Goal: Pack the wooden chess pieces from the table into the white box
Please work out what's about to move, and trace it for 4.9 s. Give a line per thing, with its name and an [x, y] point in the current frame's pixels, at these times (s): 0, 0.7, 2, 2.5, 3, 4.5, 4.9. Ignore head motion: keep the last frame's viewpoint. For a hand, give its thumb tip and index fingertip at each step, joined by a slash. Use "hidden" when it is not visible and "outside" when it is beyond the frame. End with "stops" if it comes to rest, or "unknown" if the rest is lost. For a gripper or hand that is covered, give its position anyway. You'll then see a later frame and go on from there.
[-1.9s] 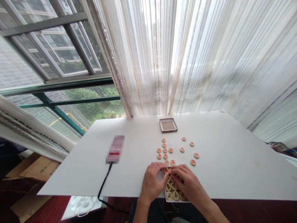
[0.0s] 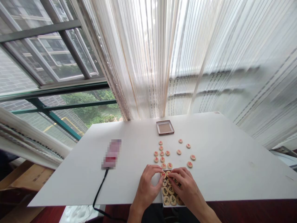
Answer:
left hand: [161, 176]/[164, 173] [164, 177]/[167, 171] [164, 177]/[167, 170] [167, 178]/[168, 170] [167, 177]/[167, 169] [161, 180]/[165, 171] [162, 178]/[165, 171]
right hand: [172, 177]/[168, 176] [178, 178]/[174, 175] [173, 177]/[170, 175] [182, 181]/[179, 177] [182, 195]/[179, 187] [199, 162]/[194, 157] [195, 161]/[192, 158]

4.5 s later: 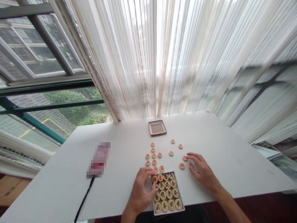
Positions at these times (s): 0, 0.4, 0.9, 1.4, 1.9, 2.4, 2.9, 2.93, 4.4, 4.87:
round wooden chess piece with red character: [185, 158] [186, 158] [185, 165] [169, 179] [172, 178] [167, 179] [166, 181] [166, 181] [174, 175] [170, 177]
left hand: [153, 184]/[157, 175] [153, 183]/[157, 176] [154, 182]/[158, 175] [157, 182]/[159, 176] [161, 179]/[161, 174] [168, 180]/[168, 178] [168, 182]/[168, 177] [168, 182]/[168, 177] [157, 182]/[160, 176] [169, 179]/[170, 174]
right hand: [191, 163]/[186, 158] [187, 161]/[184, 159] [187, 167]/[183, 163] [171, 181]/[168, 179] [172, 180]/[170, 172] [170, 185]/[166, 176] [168, 181]/[166, 176] [168, 181]/[166, 176] [175, 179]/[173, 172] [174, 179]/[170, 175]

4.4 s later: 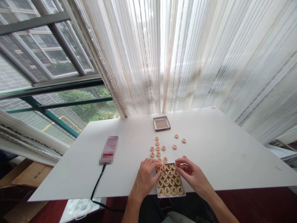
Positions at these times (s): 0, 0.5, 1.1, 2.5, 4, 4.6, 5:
left hand: [161, 172]/[163, 167] [171, 169]/[172, 165] [173, 167]/[174, 166] [164, 171]/[166, 167] [159, 170]/[160, 167] stops

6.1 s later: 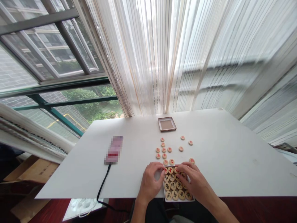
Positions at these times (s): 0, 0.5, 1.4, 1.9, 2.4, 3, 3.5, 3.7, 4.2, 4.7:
left hand: [163, 171]/[166, 170] [163, 170]/[166, 169] [164, 175]/[167, 169] [164, 172]/[167, 169] [166, 174]/[167, 167] [171, 172]/[171, 167] [155, 162]/[157, 160] [155, 158]/[157, 156] [168, 160]/[171, 159] [174, 161]/[175, 161]
right hand: [179, 174]/[177, 172] [178, 173]/[176, 172] [174, 176]/[169, 173] [172, 177]/[167, 173] [177, 180]/[172, 175] [181, 176]/[177, 172] [197, 173]/[192, 169] [201, 171]/[197, 168] [197, 171]/[193, 169] [197, 172]/[193, 169]

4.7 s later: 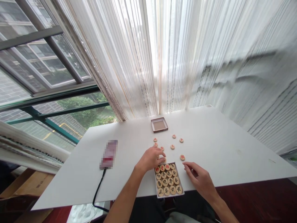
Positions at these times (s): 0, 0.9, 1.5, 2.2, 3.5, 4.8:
round wooden chess piece with red character: [173, 147] [172, 147] [171, 151] [168, 158] [177, 163] [176, 164]
left hand: [165, 159]/[166, 159] [174, 149]/[174, 149] [172, 154]/[174, 149] [170, 163]/[169, 154] [151, 166]/[152, 164] [155, 170]/[156, 166]
right hand: [186, 167]/[183, 165] [186, 166]/[184, 164] [186, 166]/[183, 165] [186, 166]/[183, 164] [179, 166]/[177, 160] [177, 168]/[175, 163]

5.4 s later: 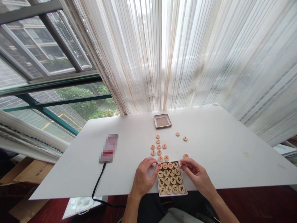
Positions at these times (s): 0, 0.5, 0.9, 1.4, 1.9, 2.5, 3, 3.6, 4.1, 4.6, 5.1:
round wooden chess piece with red character: [180, 163] [181, 162] [184, 162] [177, 168] [177, 170] [177, 171] [185, 163] [182, 161] [178, 164] stops
left hand: [158, 168]/[158, 163] [156, 166]/[157, 161] [168, 170]/[170, 166] [178, 169]/[179, 169] [178, 173]/[180, 169] [178, 176]/[180, 169] [164, 168]/[165, 162] [170, 169]/[172, 164] [179, 166]/[179, 163] [170, 164]/[171, 161] [155, 163]/[156, 162]
right hand: [184, 166]/[180, 162] [185, 165]/[181, 158] [185, 166]/[182, 158] [181, 175]/[175, 166] [181, 172]/[176, 168] [180, 172]/[178, 170] [185, 166]/[184, 161] [184, 162]/[181, 160] [182, 168]/[177, 161] [181, 166]/[179, 163] [184, 165]/[181, 162]

